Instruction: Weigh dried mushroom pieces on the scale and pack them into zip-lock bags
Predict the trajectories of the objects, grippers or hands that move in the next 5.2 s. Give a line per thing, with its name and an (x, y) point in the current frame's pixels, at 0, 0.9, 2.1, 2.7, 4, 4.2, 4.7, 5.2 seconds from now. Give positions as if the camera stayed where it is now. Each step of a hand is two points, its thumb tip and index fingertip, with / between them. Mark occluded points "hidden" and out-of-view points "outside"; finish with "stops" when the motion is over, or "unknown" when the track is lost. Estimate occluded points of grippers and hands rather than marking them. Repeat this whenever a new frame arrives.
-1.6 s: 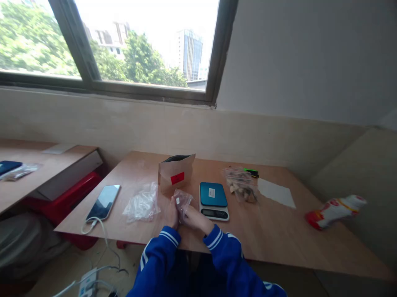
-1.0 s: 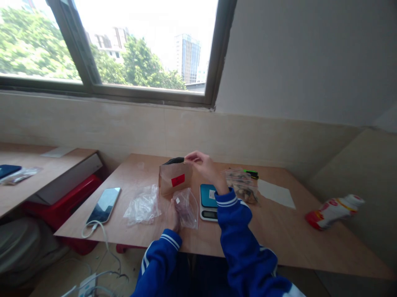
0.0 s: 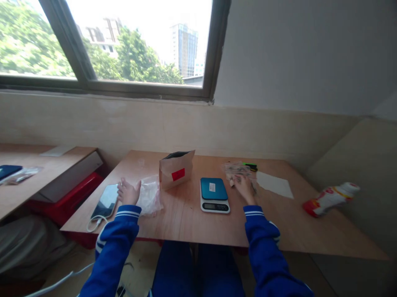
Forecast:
clear zip-lock bag: (244, 183) (207, 184) (189, 195) (187, 197) (181, 199) (182, 199) (186, 199) (185, 196)
handful of dried mushroom pieces: hidden hidden hidden hidden hidden hidden (186, 192) (192, 156)
left hand: (140, 179)/(127, 177) (183, 183)/(188, 189) (192, 205)/(190, 213) (176, 197)/(187, 198) unknown
right hand: (235, 178)/(234, 176) (213, 183)/(207, 179) (192, 199)/(192, 201) (198, 189)/(198, 192) (178, 199)/(176, 192) (178, 199)/(174, 193) (186, 193)/(181, 194) (192, 155)/(189, 154)

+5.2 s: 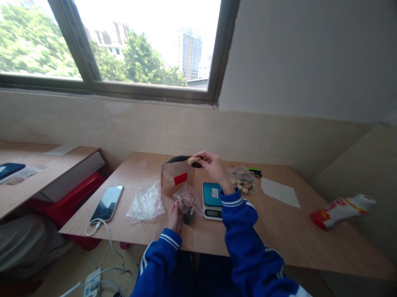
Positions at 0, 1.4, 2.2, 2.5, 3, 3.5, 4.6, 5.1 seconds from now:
clear zip-lock bag: (187, 202) (186, 206) (186, 205) (186, 204) (186, 203) (186, 204) (186, 212) (185, 207)
handful of dried mushroom pieces: hidden hidden (188, 193) (190, 183) (182, 152) hidden hidden hidden
right hand: (196, 160)/(193, 159) (192, 218)/(183, 207) (188, 199)/(187, 191) (192, 186)/(194, 179) (185, 154)/(181, 148) (192, 159)/(184, 155) unknown

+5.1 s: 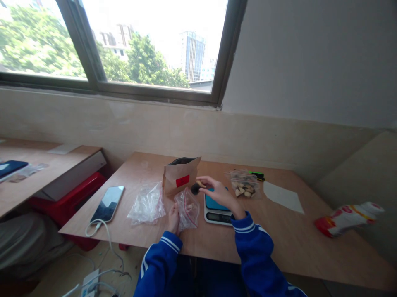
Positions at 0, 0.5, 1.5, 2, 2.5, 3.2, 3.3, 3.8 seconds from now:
clear zip-lock bag: (187, 210) (174, 207) (151, 203) (148, 199) stops
clear zip-lock bag: (244, 188) (244, 188) (244, 188) (247, 185) (198, 219) (182, 228) (183, 225) (215, 204)
dark dried mushroom pieces: (195, 188) (186, 162) hidden hidden hidden hidden hidden hidden
right hand: (199, 188)/(196, 179) (187, 163)/(180, 157) (215, 162)/(213, 157) (242, 190)/(251, 186) (204, 234)/(193, 215) (188, 230)/(188, 232) (188, 228)/(189, 233) (216, 206)/(216, 210)

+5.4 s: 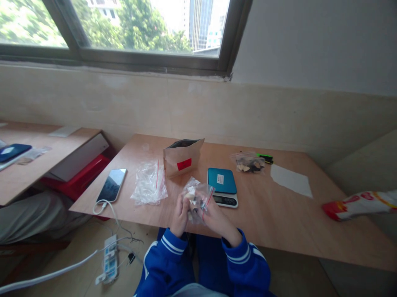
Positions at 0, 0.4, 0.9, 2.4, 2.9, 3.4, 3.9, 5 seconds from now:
clear zip-lock bag: (197, 200) (193, 206) (190, 209) (188, 203) (185, 199) (183, 196) (179, 197) (177, 194)
handful of dried mushroom pieces: hidden hidden (194, 207) (192, 201) (191, 198) (199, 154) (183, 140) hidden
left hand: (188, 198)/(189, 193) (184, 197)/(186, 196) (185, 198)/(195, 196) (186, 198)/(190, 194) (182, 194)/(186, 194) (178, 195)/(181, 192) (176, 198)/(177, 193) unknown
right hand: (196, 206)/(192, 192) (193, 212)/(193, 198) (189, 218)/(189, 200) (194, 211)/(189, 195) (195, 202)/(193, 196) (204, 155)/(205, 150) (189, 140)/(184, 139) (194, 140)/(186, 140)

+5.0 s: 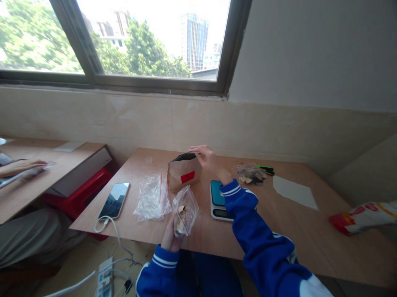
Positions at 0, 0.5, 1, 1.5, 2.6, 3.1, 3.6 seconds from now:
pale dried mushroom slices: hidden (184, 209) (185, 216) (192, 204) (189, 152) (185, 155) hidden
right hand: (197, 154)/(190, 154) (188, 216)/(183, 206) (181, 233)/(177, 217) (190, 211)/(195, 203) (191, 156)/(193, 149) (193, 159)/(187, 152) (186, 206)/(185, 209)

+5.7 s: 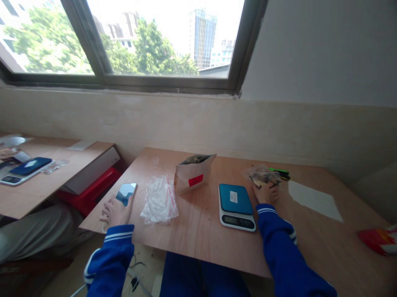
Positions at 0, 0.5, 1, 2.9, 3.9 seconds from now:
clear zip-lock bag: (263, 178) (272, 186) (215, 227) (210, 225) (209, 223)
smartphone with white cable: (123, 199) (123, 199) (123, 199) (122, 202) (116, 212)
left hand: (131, 195)/(114, 197) (202, 215)/(205, 217) (208, 218)/(210, 221) (133, 204)/(115, 206) (128, 208)/(108, 211)
right hand: (255, 184)/(271, 182) (277, 191)/(279, 191) (231, 245)/(215, 238) (224, 228)/(220, 225) (223, 225)/(219, 221)

